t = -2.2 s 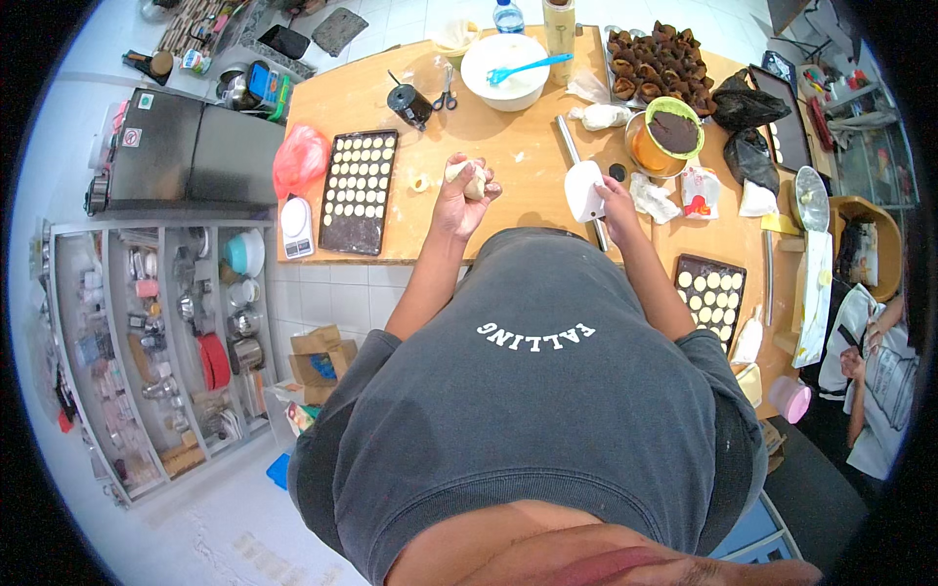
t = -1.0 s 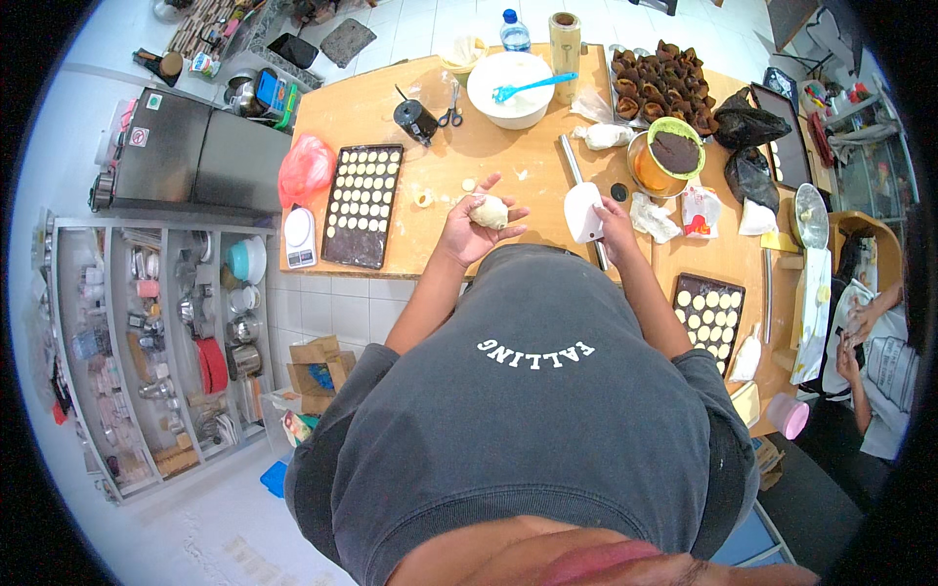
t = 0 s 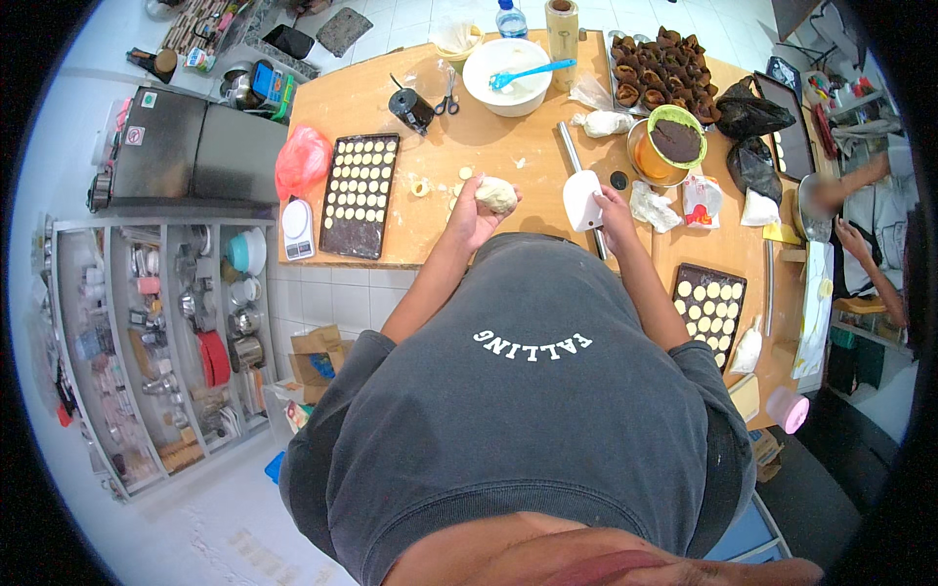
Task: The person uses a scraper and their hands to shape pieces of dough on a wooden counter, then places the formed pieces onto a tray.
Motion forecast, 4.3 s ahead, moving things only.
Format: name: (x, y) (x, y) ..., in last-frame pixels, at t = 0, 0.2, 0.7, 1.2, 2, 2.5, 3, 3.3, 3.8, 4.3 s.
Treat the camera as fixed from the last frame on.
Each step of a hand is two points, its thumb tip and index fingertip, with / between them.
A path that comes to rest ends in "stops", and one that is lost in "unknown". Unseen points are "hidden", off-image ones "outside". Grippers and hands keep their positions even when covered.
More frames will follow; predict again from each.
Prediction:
white plastic dough scraper: (582, 201) (581, 200) (579, 200) (595, 194) (515, 181) (366, 199) (314, 207) (302, 201) (311, 188) (297, 195)
lump of pale dough: (495, 195) (492, 190) (480, 207) (477, 184) (445, 193) (368, 203) (326, 212) (317, 208) (320, 194) (266, 205)
left hand: (476, 174)/(495, 178) (472, 171)/(497, 171) (477, 175)/(478, 186) (476, 169)/(474, 160) (414, 166)/(433, 173) (351, 178)/(372, 165) (305, 194)/(324, 184) (295, 186)/(325, 172) (298, 181)/(322, 179) (248, 207)/(251, 172)
right hand: (595, 193)/(589, 187) (595, 193)/(589, 187) (591, 192)/(585, 186) (609, 190)/(605, 181) (528, 187)/(533, 166) (377, 210)/(374, 182) (321, 214)/(316, 191) (308, 209)/(304, 187) (316, 195)/(316, 176) (293, 196)/(305, 165)

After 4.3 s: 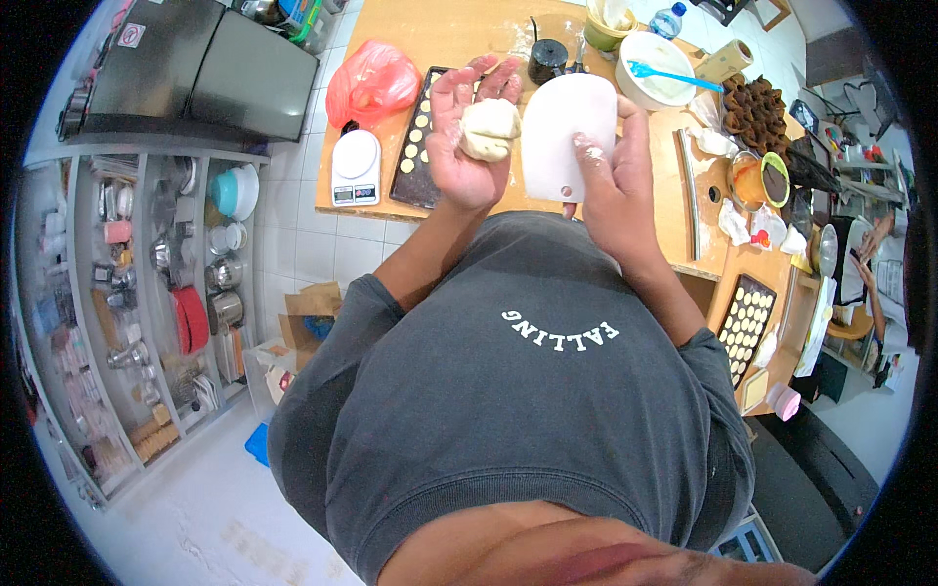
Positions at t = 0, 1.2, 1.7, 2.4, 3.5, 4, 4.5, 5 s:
white plastic dough scraper: (569, 136) (555, 165) (611, 122) (566, 143) (565, 156) (566, 130) (565, 143) (558, 156)
lump of pale dough: (490, 129) (501, 177) (491, 131) (493, 145) (509, 172) (508, 158) (500, 149) (502, 168)
left hand: (448, 120)/(469, 68) (432, 246)/(455, 70) (485, 131)/(477, 68) (482, 167)/(472, 57) (499, 211)/(478, 54) (449, 117)/(485, 60) (397, 124)/(455, 60) (375, 158)/(434, 58)
right hand: (576, 137)/(590, 103) (556, 174)/(571, 130) (612, 118)/(620, 91) (572, 146)/(585, 102) (567, 164)/(581, 121) (582, 136)/(592, 93) (580, 143)/(590, 97) (567, 160)/(572, 108)

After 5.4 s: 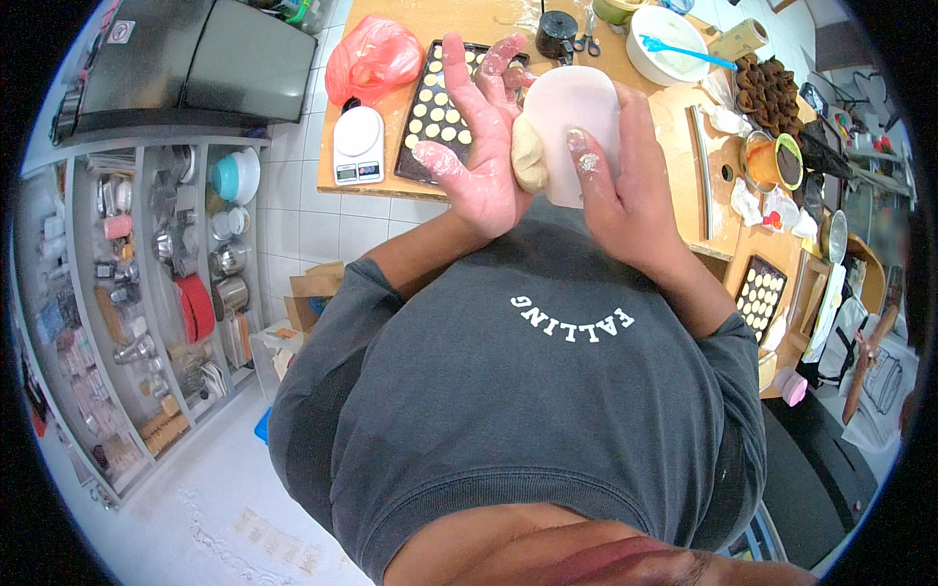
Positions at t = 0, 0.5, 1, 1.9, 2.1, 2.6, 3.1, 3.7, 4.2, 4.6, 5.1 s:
white plastic dough scraper: (572, 133) (557, 113) (673, 131) (762, 184) (780, 195) (790, 211) (793, 187) (789, 196) (747, 193) (630, 198) (585, 202)
lump of pale dough: (528, 154) (515, 134) (525, 137) (629, 139) (643, 154) (659, 154) (660, 148) (681, 120) stops
left hand: (401, 167)/(449, 31) (399, 97)/(442, 42) (436, 93)/(508, 66) (628, 109)/(647, 111) (652, 120)/(657, 131) (666, 141)/(663, 140) (682, 132)/(673, 131) (693, 147)/(666, 126) (584, 184)/(566, 171) (565, 180)/(556, 165) (556, 188)/(563, 164)
right hand: (581, 138)/(589, 88) (570, 122)/(576, 72) (681, 125)/(696, 97) (769, 186)/(770, 166) (786, 198)/(786, 179) (797, 212)/(796, 195) (799, 190)/(800, 172) (794, 197)/(793, 183) (752, 195)/(754, 179) (634, 195)/(635, 187) (592, 201)/(597, 198)

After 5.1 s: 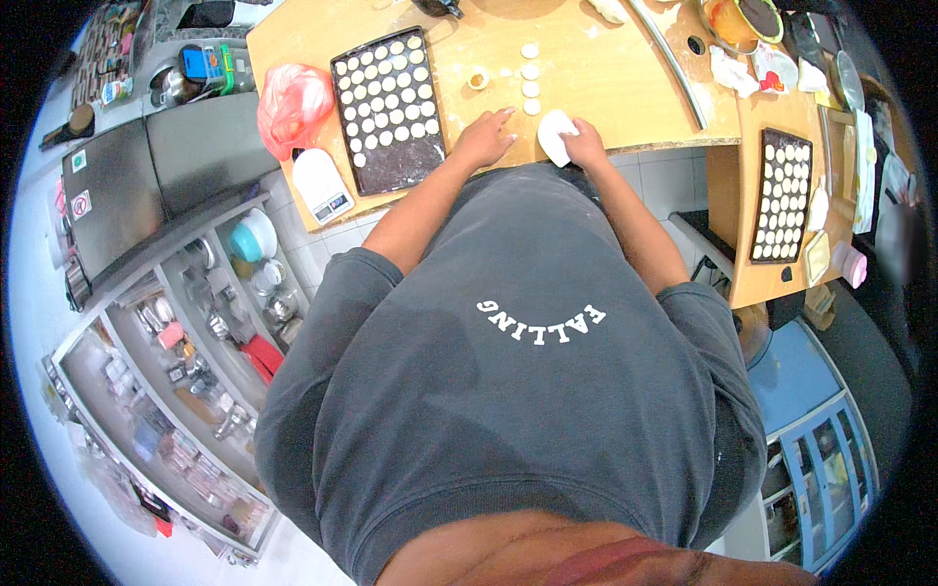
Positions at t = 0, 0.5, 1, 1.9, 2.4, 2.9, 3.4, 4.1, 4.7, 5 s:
left hand: (514, 138)/(513, 110) (517, 138)/(526, 106) (514, 135)/(528, 108) stops

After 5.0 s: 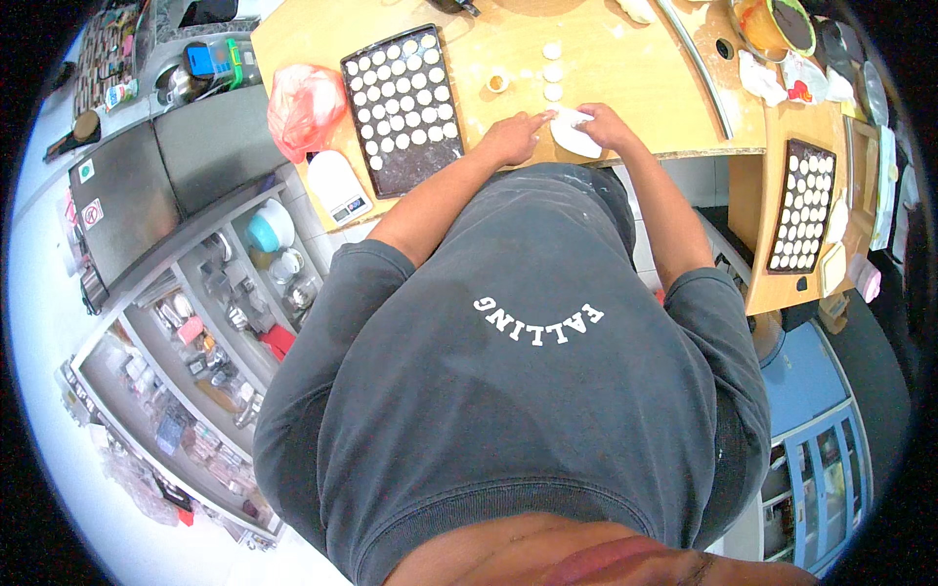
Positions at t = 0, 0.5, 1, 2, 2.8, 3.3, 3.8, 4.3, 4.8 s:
white plastic dough scraper: (573, 130) (571, 137) (569, 135) (565, 133) (567, 142) (598, 156) (578, 163) (598, 230) (537, 172)
small round dough disc: (555, 110) (555, 111) (555, 111) (554, 111) (548, 112) (532, 117) (493, 194) (492, 261) (404, 242)
left hand: (537, 138)/(552, 113) (538, 139)/(550, 112) (539, 140)/(550, 113) (538, 138)/(549, 111) (550, 115)/(549, 110) (527, 118)/(529, 112) (493, 191)/(490, 175) (491, 259)/(484, 240) (403, 237)/(396, 226)
right hand: (574, 126)/(574, 118) (573, 130)/(575, 126) (571, 126)/(572, 122) (567, 127)/(567, 123) (571, 135)/(569, 129) (601, 150)/(604, 141) (587, 162)/(586, 156) (605, 227)/(604, 221) (543, 169)/(544, 165)

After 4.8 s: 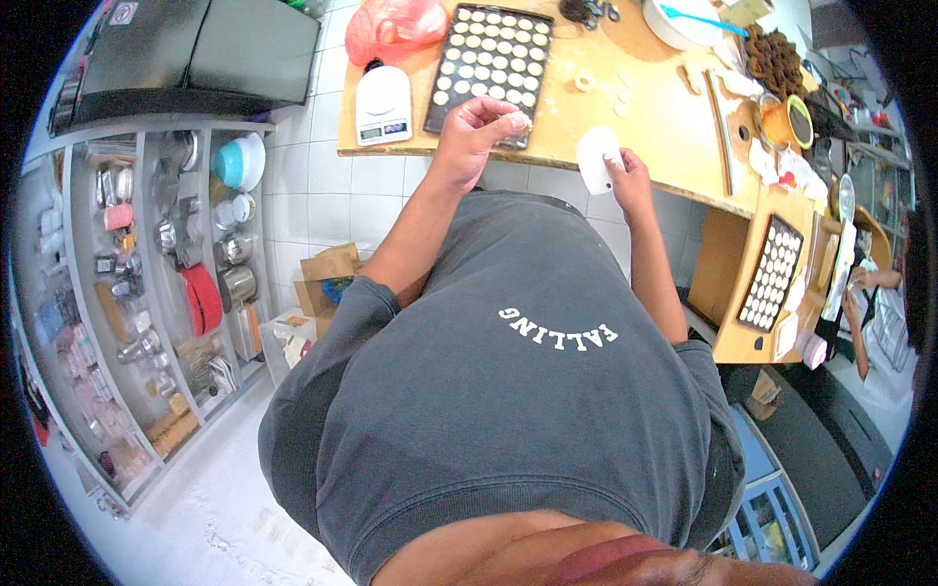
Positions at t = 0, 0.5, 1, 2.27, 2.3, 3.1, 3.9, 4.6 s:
white plastic dough scraper: (596, 158) (524, 128) (532, 133) (520, 143) (520, 142) (523, 147) (632, 148) (626, 137)
small round dough disc: (519, 125) (431, 102) (463, 108) (462, 108) (463, 107) (461, 110) (457, 101) (457, 101)
left hand: (516, 122)/(513, 111) (435, 99)/(432, 84) (465, 115)/(472, 95) (458, 117)/(467, 88) (458, 118)/(467, 88) (459, 119)/(465, 107) (537, 133)/(542, 110) (608, 137)/(610, 110)
right hand: (605, 156)/(603, 156) (532, 124)/(532, 125) (538, 129)/(539, 131) (526, 139)/(528, 141) (526, 138)/(527, 141) (529, 145)/(531, 147) (632, 152)/(637, 148) (635, 139)/(633, 136)

